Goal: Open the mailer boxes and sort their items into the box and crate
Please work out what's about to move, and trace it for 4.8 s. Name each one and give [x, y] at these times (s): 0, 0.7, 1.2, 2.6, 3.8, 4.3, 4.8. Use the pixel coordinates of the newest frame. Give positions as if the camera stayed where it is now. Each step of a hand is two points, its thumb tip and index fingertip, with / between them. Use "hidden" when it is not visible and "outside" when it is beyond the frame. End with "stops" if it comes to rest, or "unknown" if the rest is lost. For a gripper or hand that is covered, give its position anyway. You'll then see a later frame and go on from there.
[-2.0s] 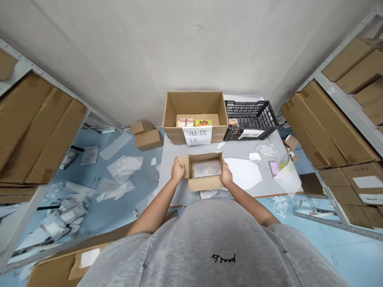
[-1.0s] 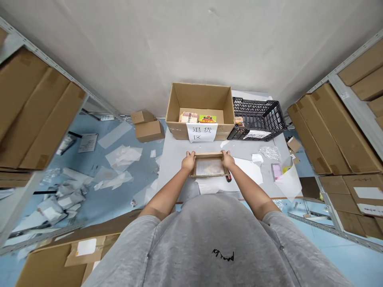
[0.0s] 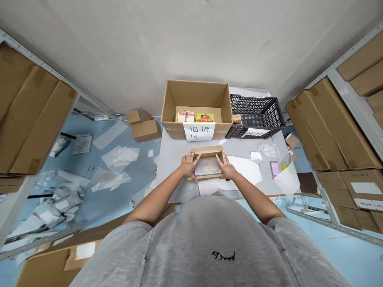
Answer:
blue children's book: hidden hidden hidden [210, 161] [209, 160] [207, 161] [205, 154]
left hand: [198, 178]/[199, 154] [198, 163]/[202, 153] [204, 177]/[204, 170] [202, 165]/[204, 162] [205, 163]/[204, 161] [204, 161]/[204, 159] [202, 153]/[201, 149]
right hand: [221, 179]/[216, 155] [216, 171]/[214, 157] [215, 162]/[211, 148] [214, 165]/[215, 149] [214, 163]/[211, 151] [216, 163]/[213, 160] [216, 166]/[214, 149]

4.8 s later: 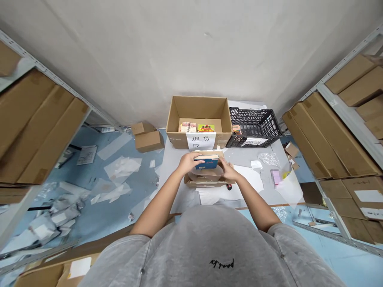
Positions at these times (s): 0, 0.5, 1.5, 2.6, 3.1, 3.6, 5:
blue children's book: [206, 162] [212, 158] [227, 160] [225, 163] [221, 158] [215, 160] [213, 161]
left hand: [204, 160]/[203, 157] [209, 156]/[208, 152] [222, 162]/[219, 163] [223, 164]/[209, 159] [215, 158]/[222, 157] [208, 159]/[206, 155] unknown
right hand: [218, 174]/[215, 157] [219, 153]/[217, 148] [232, 162]/[235, 151] [236, 164]/[238, 151] [229, 171]/[222, 160] [221, 164]/[223, 150] [218, 165]/[213, 158]

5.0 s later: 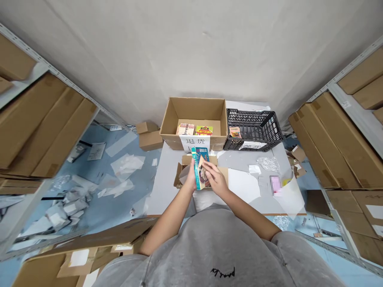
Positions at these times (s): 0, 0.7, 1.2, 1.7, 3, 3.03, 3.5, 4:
blue children's book: [201, 167] [207, 166] [214, 163] [217, 165] [237, 127] [236, 127] [229, 133] [234, 130]
right hand: [206, 172]/[201, 165] [215, 168]/[217, 158] [221, 166]/[224, 157] [224, 169]/[228, 160] [240, 130]/[243, 125] [239, 130]/[242, 125] [230, 137]/[234, 131] [241, 133]/[239, 127]

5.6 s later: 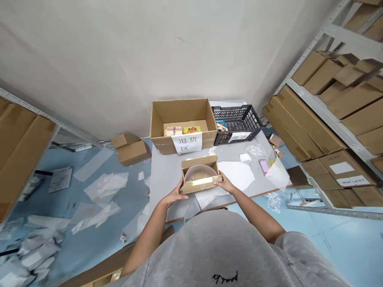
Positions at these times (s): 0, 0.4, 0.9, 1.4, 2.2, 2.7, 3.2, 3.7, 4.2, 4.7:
open cardboard mailer box: [200, 175] [217, 163] [257, 154] [284, 146] hidden hidden hidden hidden hidden hidden
left hand: [189, 195]/[185, 175] [207, 180]/[198, 163] [243, 165]/[234, 152] [271, 153]/[262, 142] [207, 174]/[203, 167] [135, 281]/[126, 275] outside outside outside outside
right hand: [212, 182]/[217, 168] [229, 176]/[230, 167] [267, 169]/[272, 164] [296, 159]/[295, 159] [222, 166]/[216, 162] [158, 247]/[147, 248] outside outside outside outside

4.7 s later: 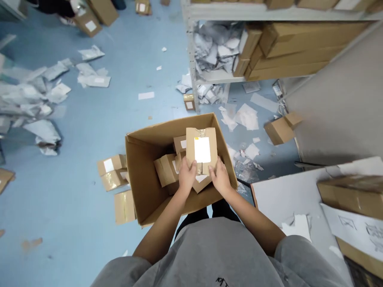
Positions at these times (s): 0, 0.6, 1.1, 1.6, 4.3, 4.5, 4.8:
taped mailer box with white label and yellow sticker: [202, 149] [313, 210] [308, 223] [311, 226] stops
flat taped mailer box with white label: [202, 181] [202, 181] [202, 181] [202, 181] [322, 245] [339, 265] [319, 250]
left hand: [194, 161]/[191, 156] [292, 207]/[293, 192] [288, 216]/[289, 205] [212, 181]/[209, 171] [361, 240]/[337, 218] outside/[375, 251] [360, 280]/[373, 270]
right hand: [210, 167]/[216, 154] [303, 229]/[315, 226] [299, 236]/[306, 233] [237, 188]/[235, 176] outside outside outside/[326, 285]

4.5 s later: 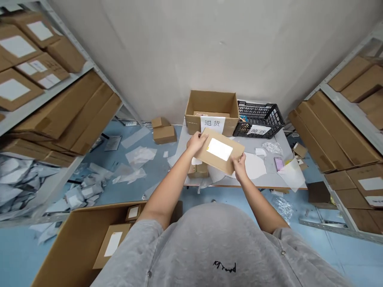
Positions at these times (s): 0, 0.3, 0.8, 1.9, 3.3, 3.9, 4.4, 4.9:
flat taped mailer box with white label: [220, 151] [222, 153] [220, 156] [218, 156] [232, 160] [223, 153] stops
red and black utility knife: hidden hidden [234, 162] [231, 159] [249, 146] [245, 149] [239, 146] [239, 146]
left hand: [207, 134]/[202, 136] [228, 142]/[227, 133] [222, 156]/[218, 147] [215, 157]/[209, 153] [226, 160]/[226, 150] [218, 150]/[209, 144] [211, 145]/[208, 148] [209, 144]/[208, 150]
right hand: [233, 156]/[241, 149] [234, 161]/[234, 159] [229, 163]/[234, 159] [232, 158]/[232, 156] [247, 145]/[248, 145] [244, 151]/[243, 149] [238, 144]/[239, 144] [238, 145]/[238, 146]

